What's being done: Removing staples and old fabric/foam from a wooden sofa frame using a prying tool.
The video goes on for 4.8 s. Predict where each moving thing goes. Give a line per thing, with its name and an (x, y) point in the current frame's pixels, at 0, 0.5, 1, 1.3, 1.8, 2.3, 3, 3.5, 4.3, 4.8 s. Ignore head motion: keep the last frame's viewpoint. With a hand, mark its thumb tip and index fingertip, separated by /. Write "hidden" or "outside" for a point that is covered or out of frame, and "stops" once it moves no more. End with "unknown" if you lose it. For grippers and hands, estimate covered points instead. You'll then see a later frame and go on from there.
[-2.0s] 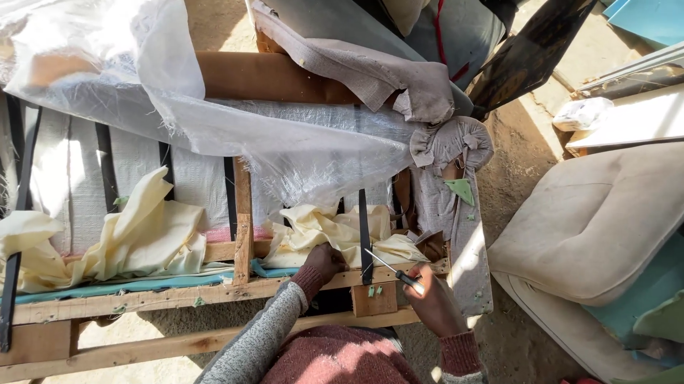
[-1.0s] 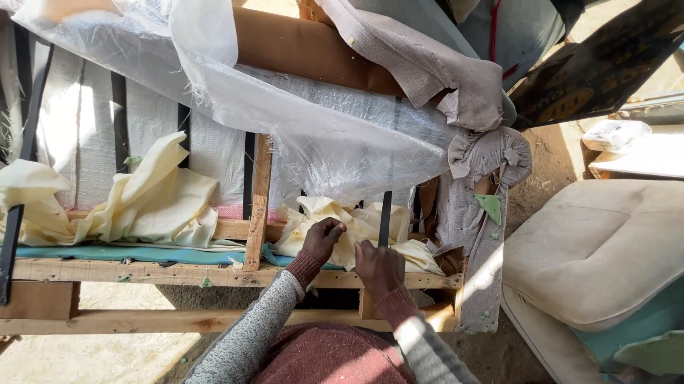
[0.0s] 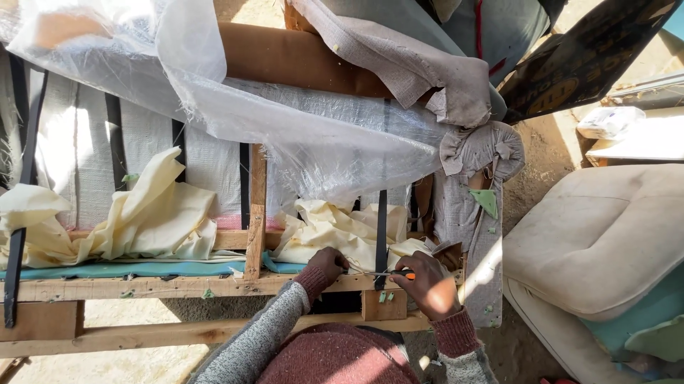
screwdriver with black and orange handle: (393, 274) (393, 274) (394, 283) (391, 286) (410, 290) (421, 281) (425, 274) (414, 272) (415, 262) (415, 229)
left hand: (344, 270)/(347, 271) (351, 266)/(350, 268) (362, 266)/(366, 264) (346, 265)/(362, 265) (367, 270)/(360, 265) (369, 261)/(364, 265) (381, 264)/(377, 264) (382, 249)/(379, 252) (383, 254)/(378, 254) (369, 254)/(367, 255)
right hand: (391, 278)/(398, 272) (389, 278)/(395, 270) (388, 287)/(394, 280) (385, 287)/(390, 283) (406, 290)/(411, 289) (421, 289)/(427, 281) (429, 279)/(432, 276) (413, 272)/(413, 273) (411, 265)/(418, 267) (413, 227)/(419, 251)

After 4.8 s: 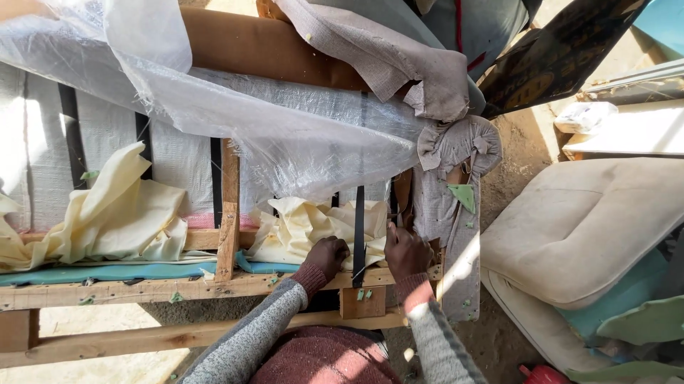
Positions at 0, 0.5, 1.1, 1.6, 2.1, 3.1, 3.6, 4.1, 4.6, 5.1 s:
screwdriver with black and orange handle: (392, 227) (396, 213) hidden hidden (437, 264) (462, 269) (470, 271) (454, 268) (426, 256) hidden
left hand: (347, 253)/(345, 254) (352, 264)/(346, 258) (355, 253)/(349, 250) (351, 240)/(345, 238) (374, 249)/(380, 248) (412, 253)/(399, 254) (393, 262)/(403, 250) (395, 261)/(394, 257) (400, 259)/(402, 257) (396, 254)/(399, 244)
right hand: (390, 226)/(396, 250) (395, 211)/(398, 237) (383, 206)/(385, 229) (363, 199)/(365, 214) (453, 255)/(454, 269) (454, 270)/(460, 279) (472, 269)/(467, 274) (445, 268)/(447, 269) (416, 259)/(425, 266) (414, 217)/(418, 230)

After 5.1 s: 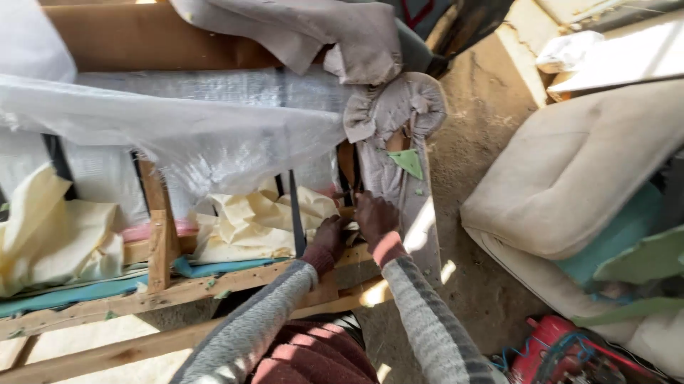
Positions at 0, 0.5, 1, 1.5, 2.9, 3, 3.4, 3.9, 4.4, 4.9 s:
screwdriver with black and orange handle: hidden hidden hidden (371, 246) (411, 251) (419, 245) stops
brown upholstery scrap: (375, 229) (375, 229) (375, 229) (375, 229) (375, 229) (375, 229) (376, 232) (376, 237) (383, 264) (382, 253)
left hand: (350, 234)/(353, 222) (319, 226)/(319, 220) (322, 241)/(319, 231) (324, 233)/(327, 228) (359, 241)/(361, 215) (359, 238)/(370, 219) (368, 242)/(375, 234) (365, 250)/(367, 234) (359, 239)/(354, 236) (383, 238)/(362, 247)
right hand: (357, 193)/(366, 205) (327, 181)/(337, 189) (310, 186)/(320, 191) (369, 249)/(372, 248) (422, 256)/(412, 259) (428, 249)/(418, 253) (418, 257)/(431, 243) (365, 240)/(383, 216) (384, 272)/(388, 277) (391, 246)/(389, 259)

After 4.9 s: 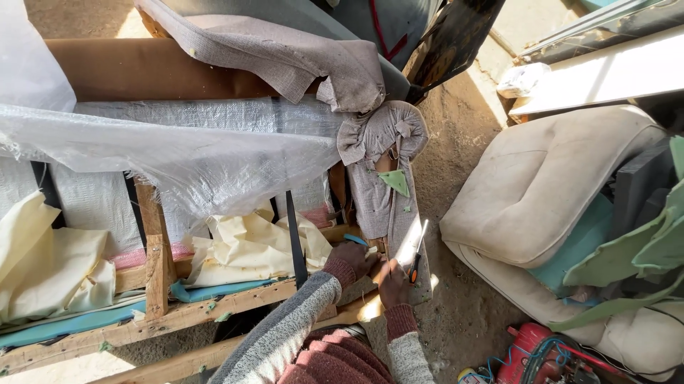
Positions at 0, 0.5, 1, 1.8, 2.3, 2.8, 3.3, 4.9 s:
crumpled cream fabric: (267, 245) (268, 248) (269, 249) (286, 244) (271, 248) (264, 255) (281, 244) (269, 247)
brown upholstery scrap: (379, 269) (381, 268) (379, 261) (385, 281) (363, 292) (382, 284) (394, 263) (366, 271)
left hand: (381, 255)/(361, 264) (354, 280)/(355, 274) (359, 268)/(360, 259) (363, 307)/(349, 300) (390, 295)/(384, 291) (363, 295)/(367, 295) (375, 276)/(394, 256) (374, 267)/(376, 271)
right hand: (389, 262)/(386, 274) (384, 271)/(384, 276) (385, 267)/(386, 265) (385, 284)/(401, 279) (366, 278)/(368, 274) (383, 286)/(386, 285) (398, 260)/(399, 283) (401, 181)/(410, 175)

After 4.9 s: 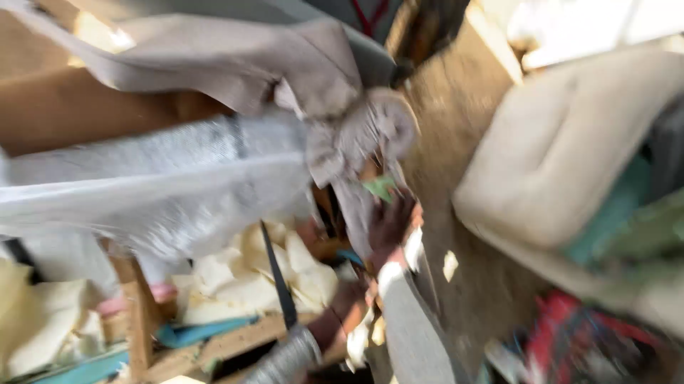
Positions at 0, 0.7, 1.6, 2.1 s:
crumpled cream fabric: (260, 277) (263, 280) (274, 276) (278, 276)
brown upholstery scrap: (367, 293) (282, 323) hidden hidden
left hand: (376, 287)/(377, 294) (249, 334)/(249, 360) (362, 314)/(365, 286) (368, 271)/(366, 272)

